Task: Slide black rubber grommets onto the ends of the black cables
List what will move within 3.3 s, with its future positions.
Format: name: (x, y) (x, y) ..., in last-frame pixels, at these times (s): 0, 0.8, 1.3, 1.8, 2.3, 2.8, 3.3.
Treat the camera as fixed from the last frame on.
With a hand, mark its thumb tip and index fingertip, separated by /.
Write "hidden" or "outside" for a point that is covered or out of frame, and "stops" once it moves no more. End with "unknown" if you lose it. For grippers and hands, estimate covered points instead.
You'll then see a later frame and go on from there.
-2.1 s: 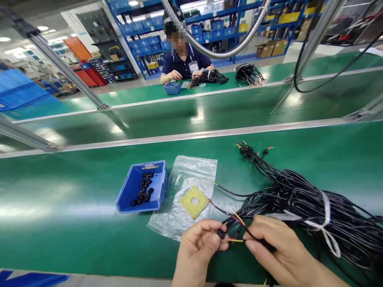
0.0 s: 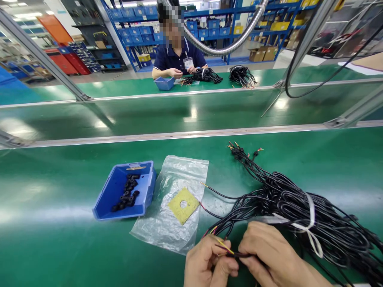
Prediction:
black cable with colored wire ends: (241, 255) (240, 253) (230, 250) (227, 249) (225, 256) (227, 250) (229, 241)
right hand: (249, 252)/(244, 260) (244, 251)/(241, 258) (246, 252)/(244, 260) (245, 251)/(241, 254) (246, 250)/(246, 263) (247, 245)/(245, 258) (248, 245)/(243, 249)

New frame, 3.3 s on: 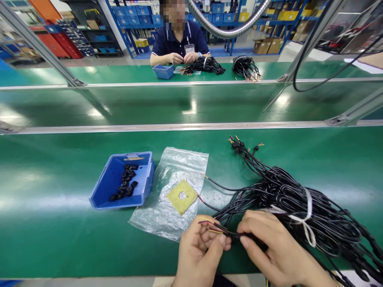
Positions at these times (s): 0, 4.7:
left hand: (229, 233)/(219, 228) (176, 192)/(185, 183)

